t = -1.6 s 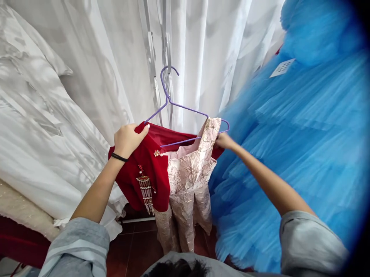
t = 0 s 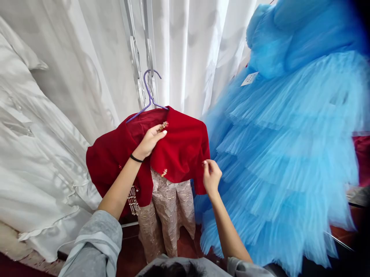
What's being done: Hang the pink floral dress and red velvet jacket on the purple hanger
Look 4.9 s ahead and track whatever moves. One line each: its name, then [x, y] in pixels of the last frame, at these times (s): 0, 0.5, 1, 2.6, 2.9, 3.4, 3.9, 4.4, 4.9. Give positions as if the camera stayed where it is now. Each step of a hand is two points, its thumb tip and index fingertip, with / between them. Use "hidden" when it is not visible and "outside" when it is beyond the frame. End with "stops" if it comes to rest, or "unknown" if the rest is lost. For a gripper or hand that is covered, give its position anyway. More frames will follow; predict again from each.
left hand: [170, 133]/[171, 129] [157, 124]/[157, 125] [124, 131]/[131, 127] [147, 159]/[141, 146] [140, 153]/[132, 147] [119, 154]/[119, 159] [149, 136]/[146, 140] [152, 138]/[147, 138] [151, 158]/[152, 158]
right hand: [203, 163]/[200, 165] [195, 177]/[193, 181] [172, 205]/[180, 206] [155, 161]/[162, 149] [174, 156]/[169, 151] [155, 156]/[158, 148] unknown

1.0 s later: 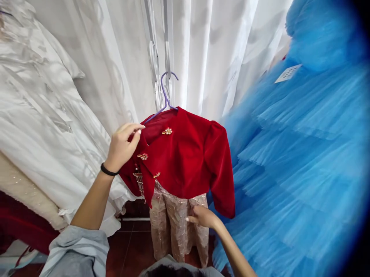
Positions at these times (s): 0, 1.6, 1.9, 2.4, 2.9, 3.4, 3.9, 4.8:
red velvet jacket: [173, 158] [169, 156] [174, 153] [170, 158] [167, 162] [170, 160] [173, 156] [171, 155]
left hand: [140, 132]/[147, 129] [160, 160]/[156, 147] [154, 154]/[148, 148] [133, 156]/[134, 159] [163, 139]/[161, 142] [166, 140]/[161, 140] [165, 160]/[166, 160] [146, 153]/[143, 156]
right hand: [183, 211]/[192, 213] [168, 163]/[176, 151] [188, 160]/[183, 154] [169, 158]/[172, 150] unknown

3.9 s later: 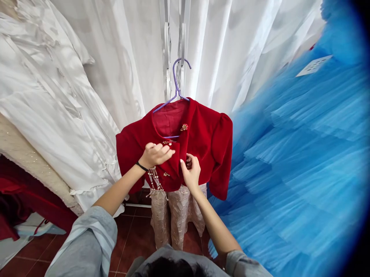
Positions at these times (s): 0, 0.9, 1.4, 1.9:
left hand: [170, 151]/[171, 151] [153, 143]/[149, 145] [152, 139]/[151, 139] [152, 127]/[151, 130]
right hand: [182, 160]/[183, 156] [183, 184]/[183, 185] [170, 183]/[169, 184] [176, 182]/[176, 180]

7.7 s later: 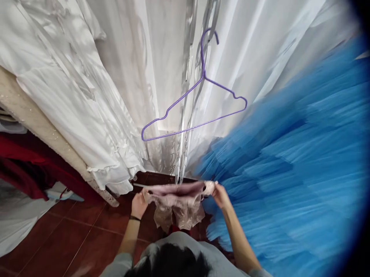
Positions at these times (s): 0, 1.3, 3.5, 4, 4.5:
red velvet jacket: hidden hidden hidden [185, 223] [201, 186]
pink floral dress: [176, 204] [196, 175] [186, 169] stops
left hand: [154, 178]/[156, 185] [146, 103]/[140, 103] unknown
right hand: [213, 182]/[209, 186] [244, 125]/[245, 119] unknown

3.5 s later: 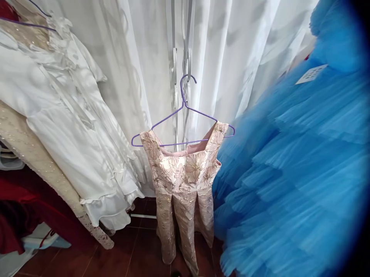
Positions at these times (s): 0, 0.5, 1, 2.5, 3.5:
red velvet jacket: hidden [193, 257] [203, 205] [134, 241] [153, 155]

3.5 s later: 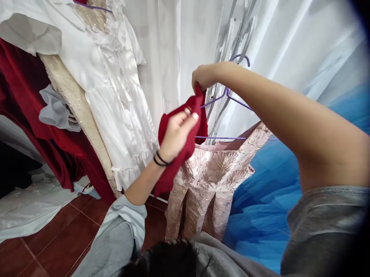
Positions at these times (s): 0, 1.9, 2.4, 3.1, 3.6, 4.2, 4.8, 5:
red velvet jacket: [179, 142] [182, 150] [186, 149] [199, 148] [206, 145] [214, 146] [209, 148] [208, 150]
left hand: [196, 115]/[196, 123] [196, 110]/[185, 116] [192, 110]/[183, 118] [191, 113]/[184, 120] [191, 113]/[184, 119] [193, 114]/[186, 122] [188, 108]/[186, 113] unknown

